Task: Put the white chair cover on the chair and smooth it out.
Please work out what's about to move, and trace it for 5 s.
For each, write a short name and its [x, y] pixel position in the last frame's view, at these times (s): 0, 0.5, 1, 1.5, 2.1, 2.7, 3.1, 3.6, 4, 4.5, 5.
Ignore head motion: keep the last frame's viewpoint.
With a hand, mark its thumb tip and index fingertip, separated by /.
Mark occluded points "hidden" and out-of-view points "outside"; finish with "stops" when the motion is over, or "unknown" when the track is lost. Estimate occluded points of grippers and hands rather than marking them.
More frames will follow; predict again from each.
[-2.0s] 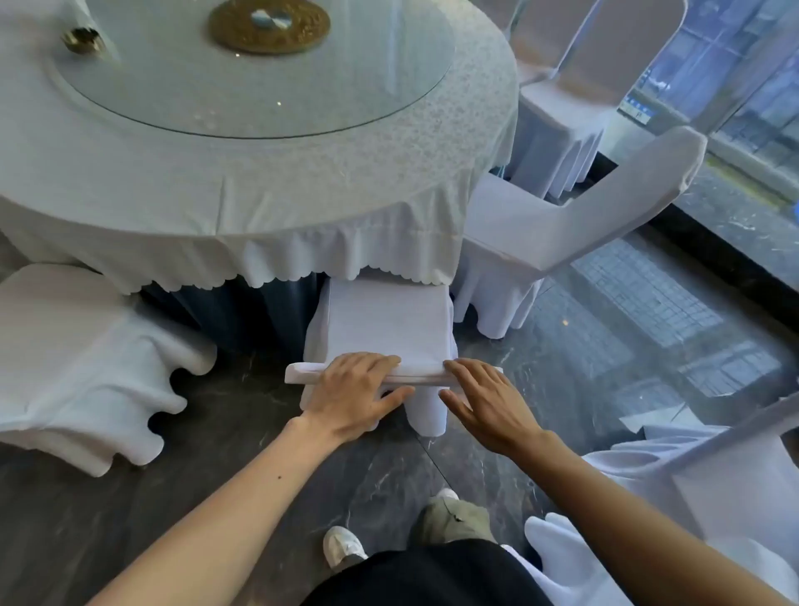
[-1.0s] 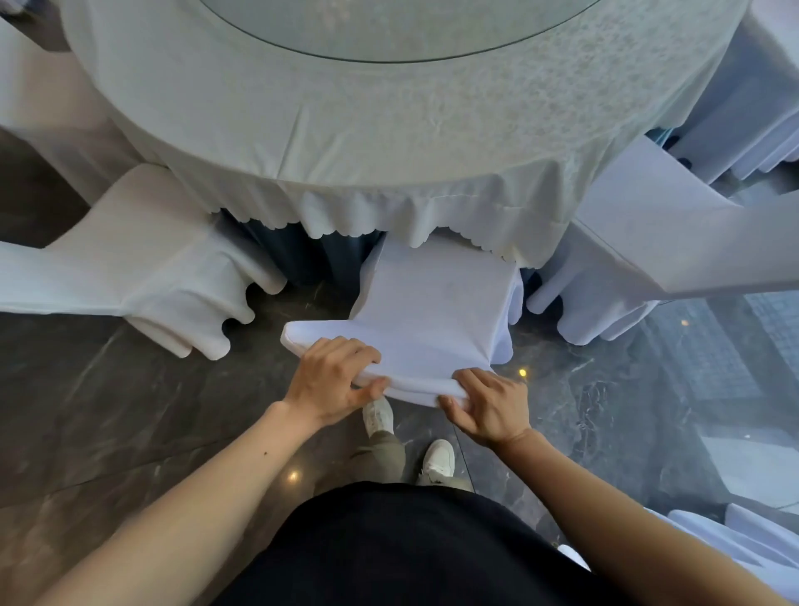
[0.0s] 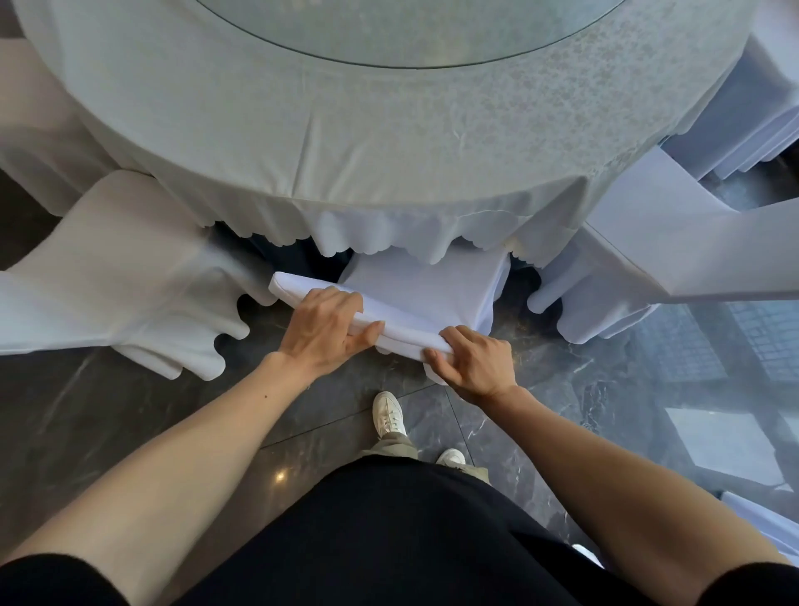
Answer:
chair with lavender-white cover: [412, 300] [408, 311] [402, 306] [407, 288] [411, 289] [470, 287] stops
chair with lavender-white cover: [662, 250] [662, 250] [662, 250] [662, 250] [662, 250] [662, 250] [662, 250] [662, 250] [662, 250] [682, 228] [708, 227]
left hand: [379, 313]/[349, 312] [389, 333]/[365, 344] [371, 306]/[362, 324] [385, 283]/[373, 297] [541, 311]/[525, 304] outside outside outside outside outside outside
right hand: [430, 342]/[449, 348] [445, 362]/[464, 366] [437, 329]/[453, 337] [448, 305]/[462, 311] [599, 315]/[588, 297] outside outside outside outside outside outside

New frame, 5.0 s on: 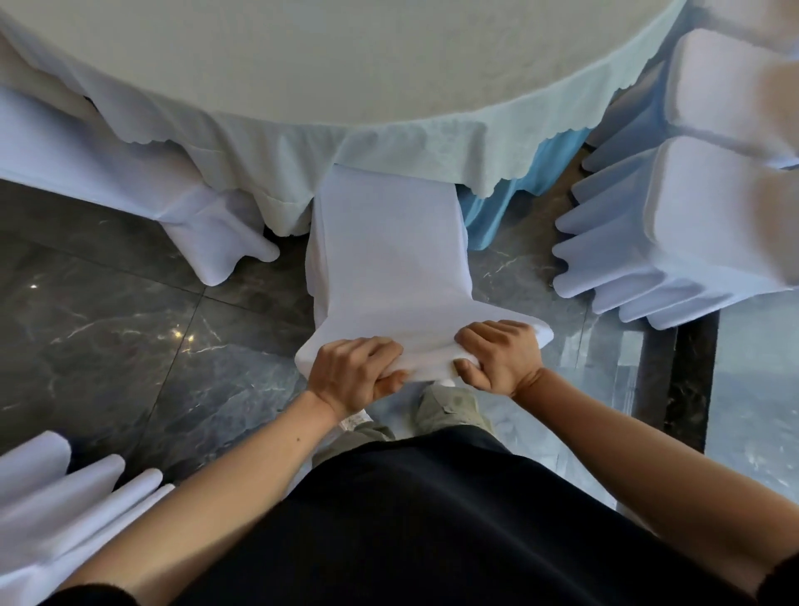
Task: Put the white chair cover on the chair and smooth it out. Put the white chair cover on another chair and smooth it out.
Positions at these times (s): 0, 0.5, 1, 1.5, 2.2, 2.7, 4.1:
chair with lavender-white cover: [399, 287] [395, 214] [407, 207] [410, 207] [295, 223] [295, 223] hidden
left hand: [407, 360]/[391, 350] [425, 222]/[392, 234] [430, 221]/[402, 236] [414, 241]/[399, 235] [91, 304]/[95, 291] outside outside
right hand: [458, 343]/[468, 338] [464, 199]/[477, 215] [475, 198]/[485, 213] [452, 213]/[448, 216] [115, 270]/[117, 243] outside outside

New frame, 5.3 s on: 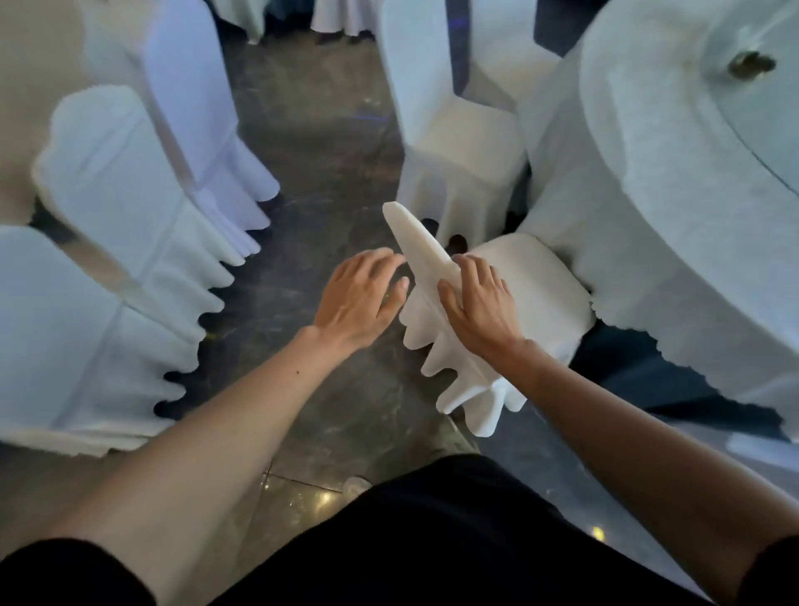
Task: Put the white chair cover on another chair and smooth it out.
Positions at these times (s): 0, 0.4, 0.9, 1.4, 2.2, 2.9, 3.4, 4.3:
chair with white cover: [493, 306] [484, 303] [487, 310] [485, 311] [559, 289] [565, 277] [549, 268] [528, 230]
left hand: [403, 278]/[399, 260] [425, 242]/[428, 232] [438, 230]/[432, 237] [433, 224]/[431, 231] [571, 183]/[558, 197] [584, 175]/[572, 188] [509, 113]/[520, 120] outside
right hand: [442, 284]/[452, 265] [440, 269]/[456, 269] [460, 254]/[453, 280] [470, 260]/[464, 279] [609, 228]/[597, 247] [625, 212]/[615, 230] [530, 122]/[544, 127] outside

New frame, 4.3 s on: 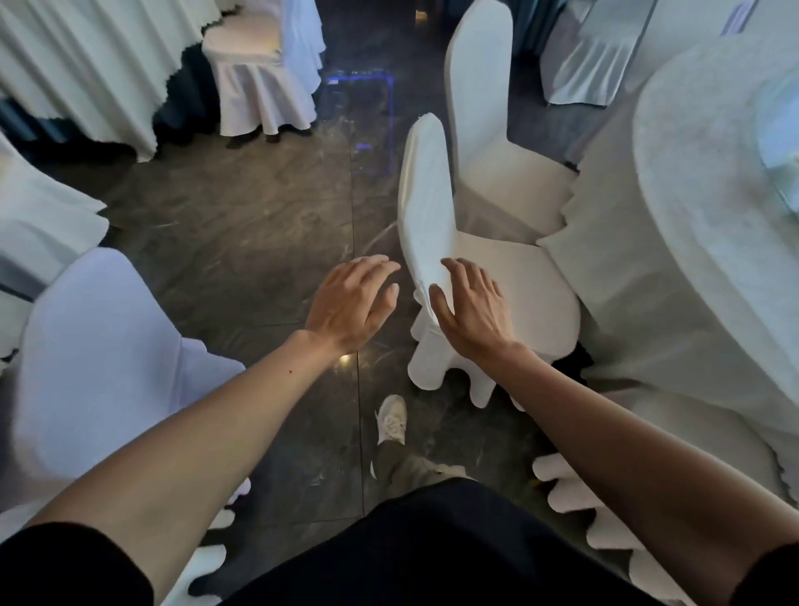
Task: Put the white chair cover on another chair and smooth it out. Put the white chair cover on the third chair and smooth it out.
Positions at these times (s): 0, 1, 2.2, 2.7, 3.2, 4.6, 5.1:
chair with white cover: [481, 287] [471, 275] [480, 277] [490, 283] [546, 281] [544, 274] [544, 274]
left hand: [391, 284]/[392, 269] [417, 127]/[429, 128] [426, 128]/[427, 141] [460, 139]/[453, 152] [552, 138]/[540, 158] [449, 22]/[465, 32] outside
right hand: [436, 286]/[446, 263] [433, 133]/[456, 145] [426, 157]/[418, 179] [456, 176]/[445, 195] [553, 179]/[539, 195] [469, 39]/[489, 48] outside

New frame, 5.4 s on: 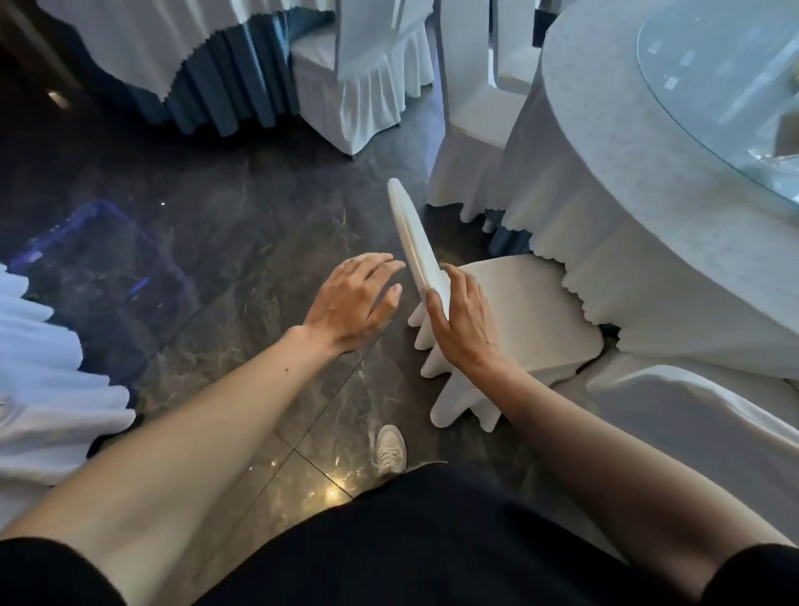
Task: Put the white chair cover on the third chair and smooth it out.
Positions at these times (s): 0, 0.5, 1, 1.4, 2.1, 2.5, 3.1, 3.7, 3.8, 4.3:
chair with white cover: [487, 319] [482, 307] [480, 306] [481, 304] [511, 279] [526, 263] [524, 256] [527, 254] [529, 252] [525, 266]
left hand: [395, 284]/[397, 265] [434, 228]/[440, 223] [421, 228]/[402, 234] [415, 216]/[405, 227] [494, 163]/[489, 181] [526, 141]/[517, 162] [537, 131]/[527, 152] [534, 127]/[533, 143] [530, 130]/[538, 137] [516, 143]/[539, 149]
right hand: [431, 288]/[444, 268] [443, 251]/[455, 249] [419, 240]/[426, 262] [432, 244]/[429, 269] [517, 195]/[509, 220] [548, 173]/[542, 196] [561, 160]/[554, 184] [558, 162]/[552, 186] [553, 166]/[553, 186] [537, 168]/[562, 177]

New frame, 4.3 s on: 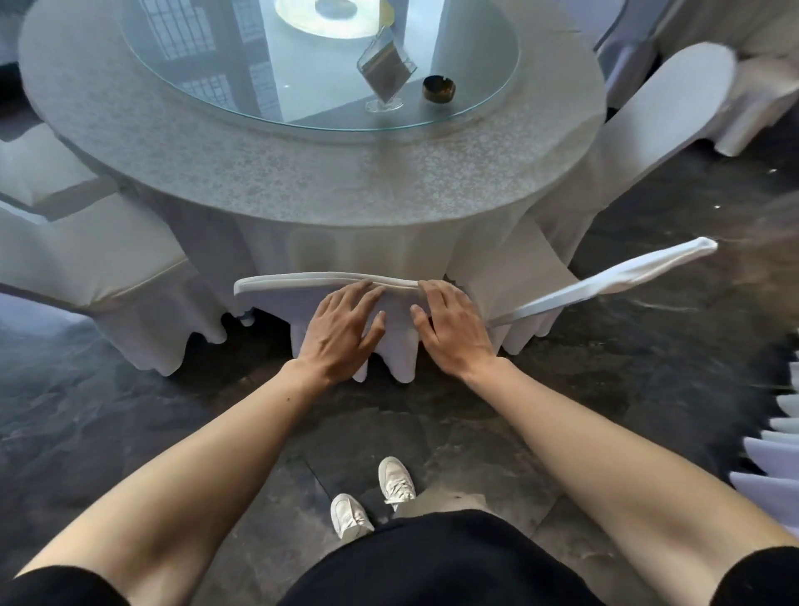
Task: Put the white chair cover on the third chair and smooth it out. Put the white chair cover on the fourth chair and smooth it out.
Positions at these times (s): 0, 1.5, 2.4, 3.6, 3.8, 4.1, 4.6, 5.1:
chair with white cover: [537, 287] [548, 272] [528, 275] [554, 285] [553, 287] [550, 287] [542, 284] [550, 288]
left hand: [385, 314]/[382, 288] [719, 264]/[692, 250] [708, 250]/[666, 260] [771, 242]/[738, 268] [760, 244]/[741, 269] [733, 244]/[716, 262] [719, 242]/[701, 259] [744, 252]/[731, 271]
right hand: [419, 307]/[426, 285] [744, 257]/[726, 243] [713, 250]/[695, 247] [766, 230]/[746, 244] [754, 230]/[744, 241] [744, 223]/[733, 235] [732, 224]/[724, 236] [752, 235]/[749, 244]

